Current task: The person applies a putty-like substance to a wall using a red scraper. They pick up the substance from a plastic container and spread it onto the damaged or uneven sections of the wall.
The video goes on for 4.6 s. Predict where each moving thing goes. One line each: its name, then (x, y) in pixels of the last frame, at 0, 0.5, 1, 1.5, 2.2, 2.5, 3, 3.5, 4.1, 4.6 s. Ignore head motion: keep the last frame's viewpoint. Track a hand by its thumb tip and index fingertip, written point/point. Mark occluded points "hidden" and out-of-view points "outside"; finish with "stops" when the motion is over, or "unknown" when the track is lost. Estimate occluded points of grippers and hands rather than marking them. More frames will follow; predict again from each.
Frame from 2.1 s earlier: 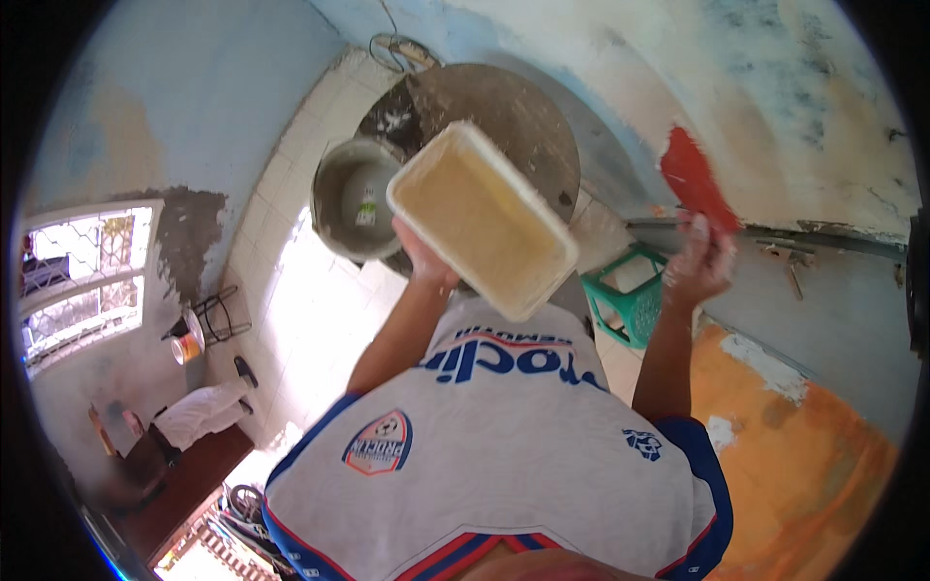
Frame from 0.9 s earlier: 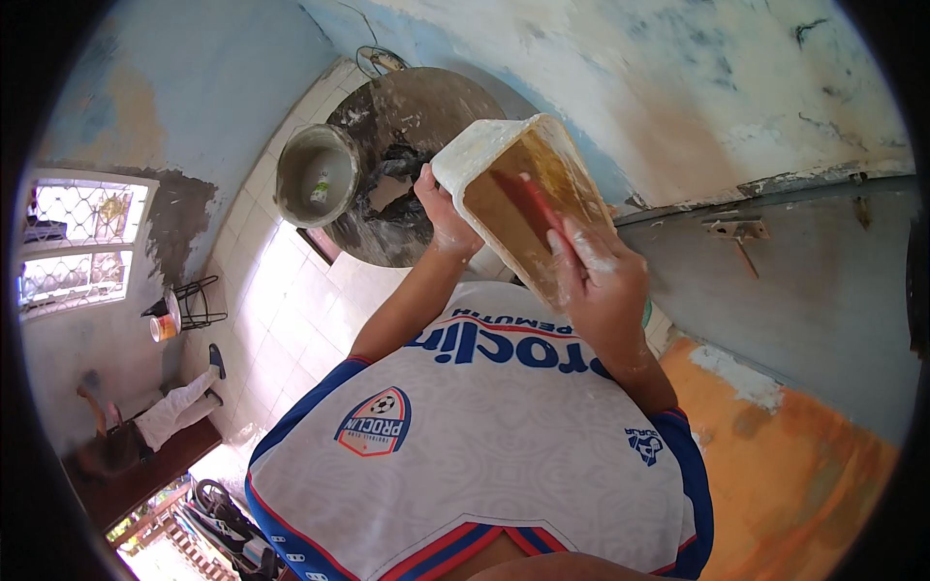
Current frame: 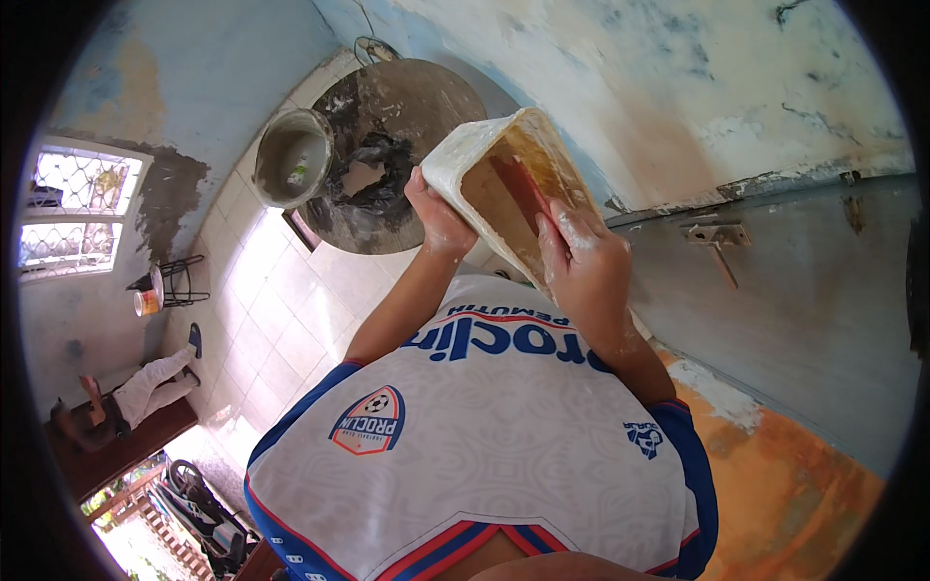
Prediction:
white plastic putty container: (511, 189) (491, 164) (413, 123) (388, 153) (376, 150) (378, 159) stops
red scraper: (533, 193) (513, 155) (427, 127) (514, 71) (534, 59) (526, 67) (527, 59) (529, 58) (555, 73) (569, 83)
left hand: (413, 168)/(463, 140) (400, 143)/(447, 122) (344, 126)/(389, 108) (316, 152)/(348, 132) (318, 146)/(346, 128) (317, 155)/(347, 138) (321, 152)/(351, 136) stops
right hand: (544, 221)/(545, 204) (525, 184)/(533, 185) (464, 153)/(458, 131) (520, 87)/(521, 91) (536, 72)/(539, 77) (529, 81)/(532, 85) (531, 75)/(537, 79) (534, 76)/(536, 82) (553, 84)/(552, 89) (560, 95)/(564, 97)

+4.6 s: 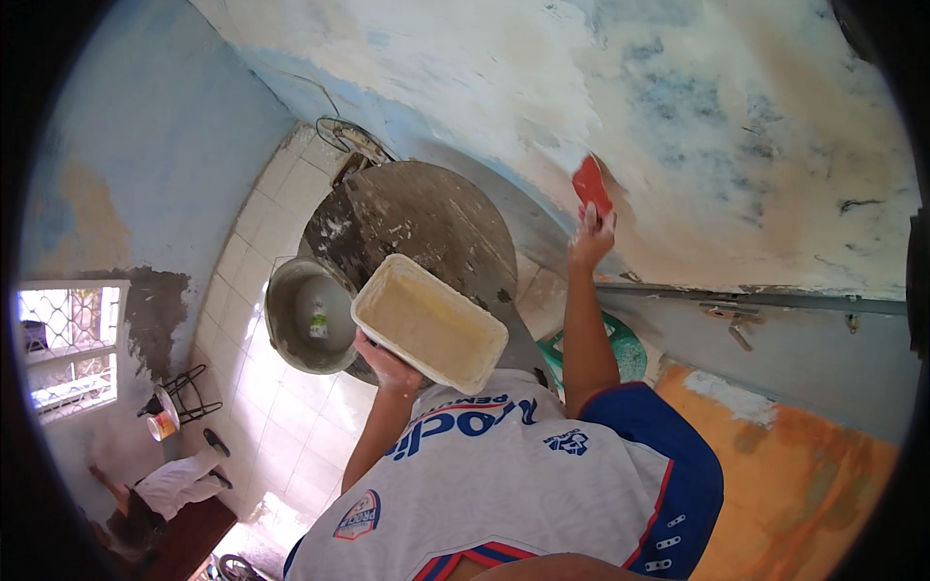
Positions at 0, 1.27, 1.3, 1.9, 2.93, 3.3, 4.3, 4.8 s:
white plastic putty container: (429, 324) (440, 323) (443, 323) (444, 330) (444, 336) (446, 308) (465, 315) (459, 302)
red scraper: (591, 186) (641, 292) (638, 313) (417, 398) (434, 367) (490, 355) (516, 297) (561, 267)
left hand: (359, 323)/(385, 293) (352, 319)/(383, 289) (352, 314)/(383, 286) (346, 319)/(380, 290) (352, 340)/(384, 310) (358, 321)/(390, 281) (383, 292)/(427, 267) (373, 298)/(410, 268)
right hand: (585, 202)/(587, 201) (642, 324)/(639, 319) (638, 343)/(636, 337) (440, 414)/(434, 401) (450, 386)/(448, 371) (527, 383)/(519, 376) (559, 329)/(535, 320) (592, 297)/(591, 278)

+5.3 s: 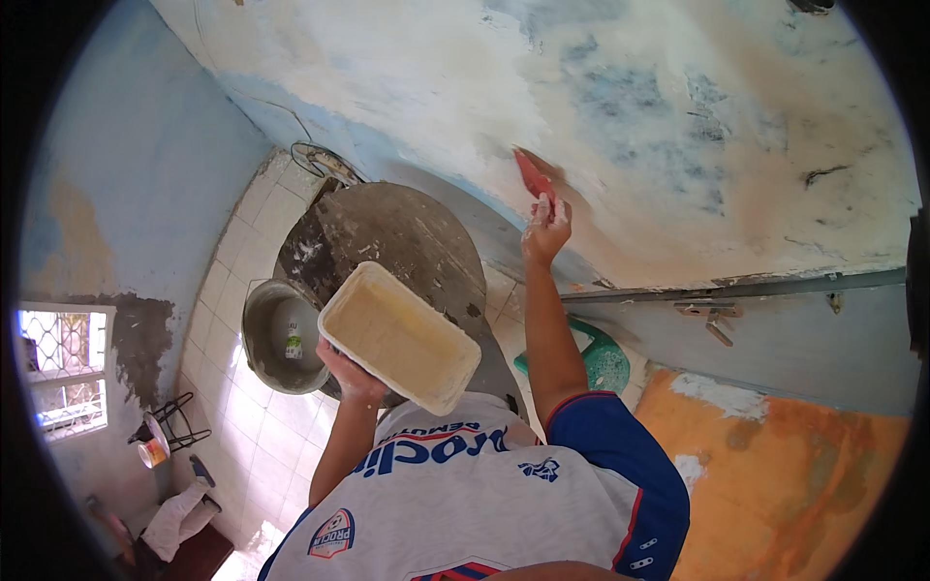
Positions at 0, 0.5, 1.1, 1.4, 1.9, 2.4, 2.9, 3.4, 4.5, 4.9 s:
white plastic putty container: (400, 338) (394, 346) (392, 348) (391, 351) (394, 351) (402, 357) stops
red scraper: (535, 179) (547, 186) (506, 184) (545, 195) (518, 190) (492, 185) (487, 182) (481, 181) (531, 176) (518, 183)
left hand: (323, 331)/(350, 301) (324, 341)/(351, 312) (323, 344)/(348, 314) (322, 347)/(347, 315) (325, 346)/(348, 315) (331, 355)/(356, 325) (338, 351)/(361, 325) (336, 355)/(358, 324) stops
right hand: (543, 197)/(545, 194) (551, 206)/(551, 204) (526, 201)/(524, 200) (547, 212)/(545, 211) (524, 212)/(525, 208) (503, 204)/(507, 204) (502, 203)/(505, 202) (495, 201)/(497, 202) (539, 204)/(543, 208) (531, 208)/(533, 211)

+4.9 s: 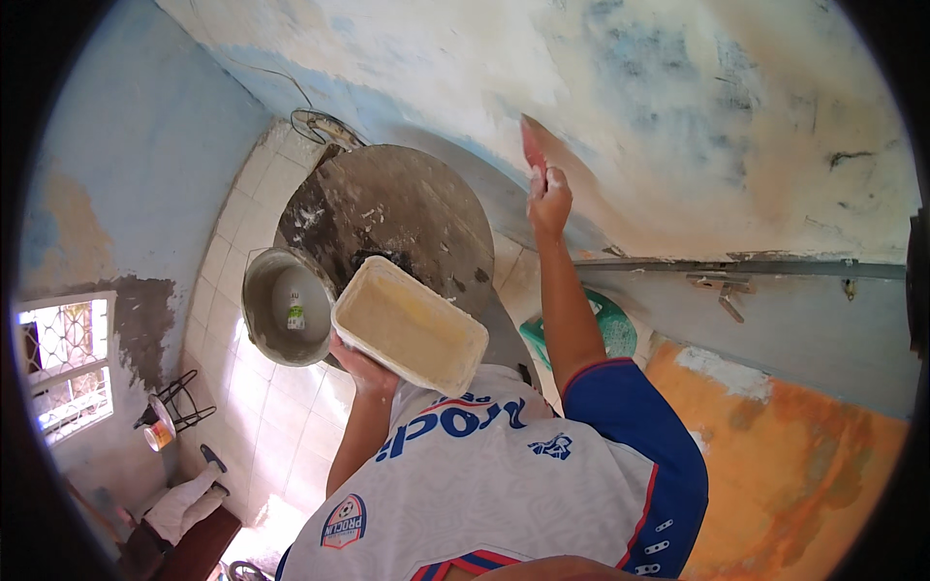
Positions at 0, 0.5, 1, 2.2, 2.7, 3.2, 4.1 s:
white plastic putty container: (410, 327) (414, 328) (414, 329) (409, 320) (399, 318) (409, 321) (429, 332)
red scraper: (532, 145) (549, 144) (541, 139) (503, 149) (503, 143) (522, 149) (587, 182)
left hand: (334, 326)/(360, 294) (337, 324)/(368, 293) (336, 325)/(365, 293) (334, 317)/(362, 287) (333, 312)/(356, 282) (337, 312)/(366, 279) (356, 317)/(386, 289)
right hand: (545, 172)/(547, 174) (559, 171)/(560, 175) (548, 159)/(549, 161) (519, 166)/(522, 169) (516, 159)/(521, 162) (532, 166)/(534, 164) (578, 200)/(578, 200)

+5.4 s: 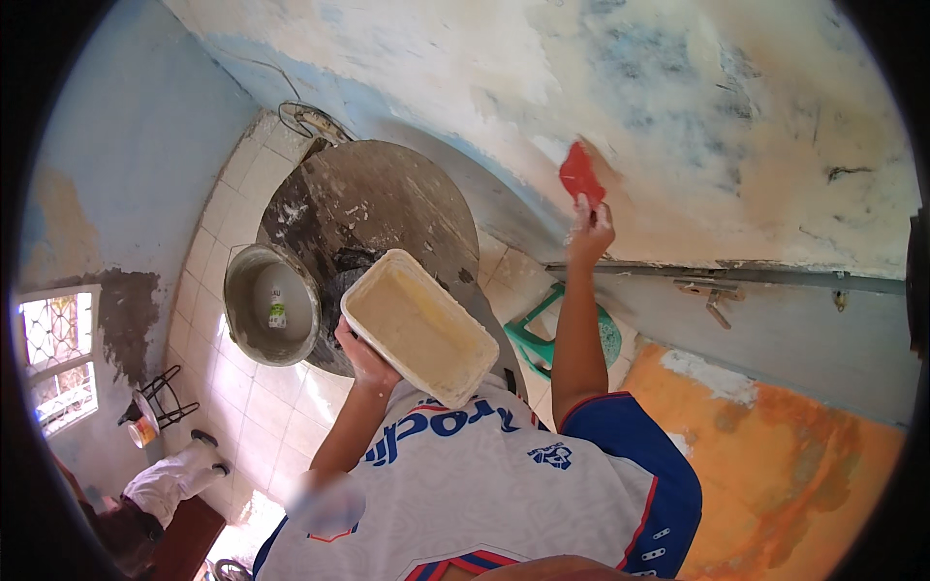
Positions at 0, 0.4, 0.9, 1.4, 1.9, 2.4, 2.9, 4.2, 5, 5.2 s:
white plastic putty container: (420, 328) (421, 328) (414, 325) (421, 322) (407, 321) (407, 324) (403, 328) (394, 332) (403, 333) (401, 340)
red scraper: (581, 176) (578, 159) (508, 124) (495, 132) (529, 159) (591, 194) (572, 192) (603, 197) (568, 160) (613, 206)
left hand: (342, 312)/(378, 284) (341, 312)/(377, 285) (336, 312)/(370, 282) (341, 307)/(376, 279) (337, 312)/(366, 279) (338, 311)/(368, 278) (333, 312)/(365, 281) (329, 320)/(360, 288) (335, 313)/(372, 286) (329, 325)/(361, 295)
right hand: (579, 192)/(579, 196) (577, 180)/(576, 184) (517, 145)/(521, 149) (508, 152)/(514, 156) (535, 183)/(539, 181) (584, 211)/(585, 207) (581, 204)/(581, 199) (597, 207)/(598, 204) (578, 180)/(583, 176) (612, 218)/(617, 213)

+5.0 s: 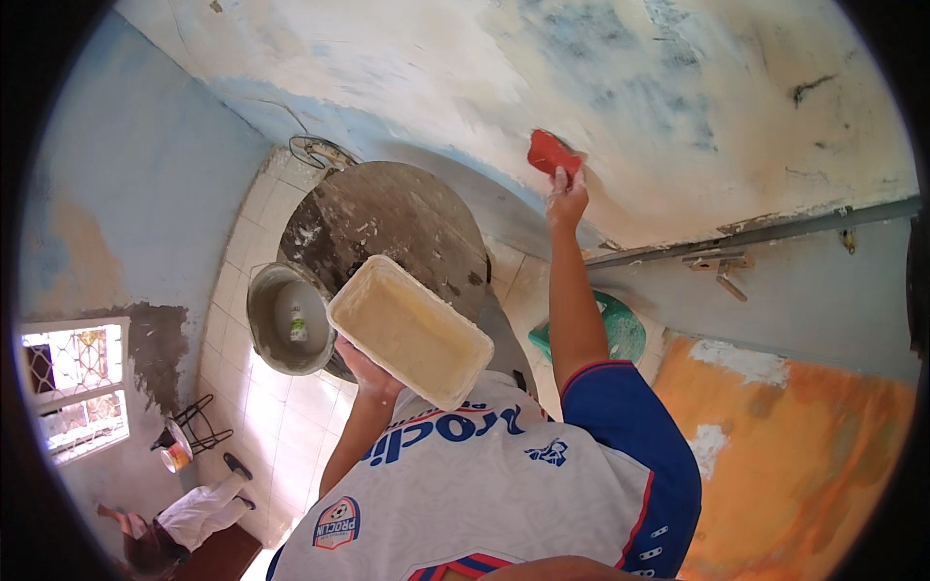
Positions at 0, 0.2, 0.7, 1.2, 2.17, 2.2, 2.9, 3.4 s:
white plastic putty container: (410, 333) (409, 340) (410, 340) (441, 319) (519, 315) (521, 314) (495, 310) (470, 318)
red scraper: (552, 154) (605, 190) (600, 188) (632, 292) (539, 360) (539, 357) (511, 355) (460, 357)
left hand: (344, 320)/(376, 292) (341, 332)/(368, 301) (341, 336)/(367, 303) (360, 311)/(393, 277) (409, 344)/(439, 295) (410, 345)/(439, 296) (397, 339)/(426, 292) (362, 330)/(399, 288)
right hand: (565, 171)/(571, 166) (605, 202)/(611, 197) (605, 203)/(607, 200) (648, 331)/(650, 311) (571, 361)/(556, 349) (571, 359)/(557, 347) (540, 365)/(528, 350) (493, 368)/(485, 352)

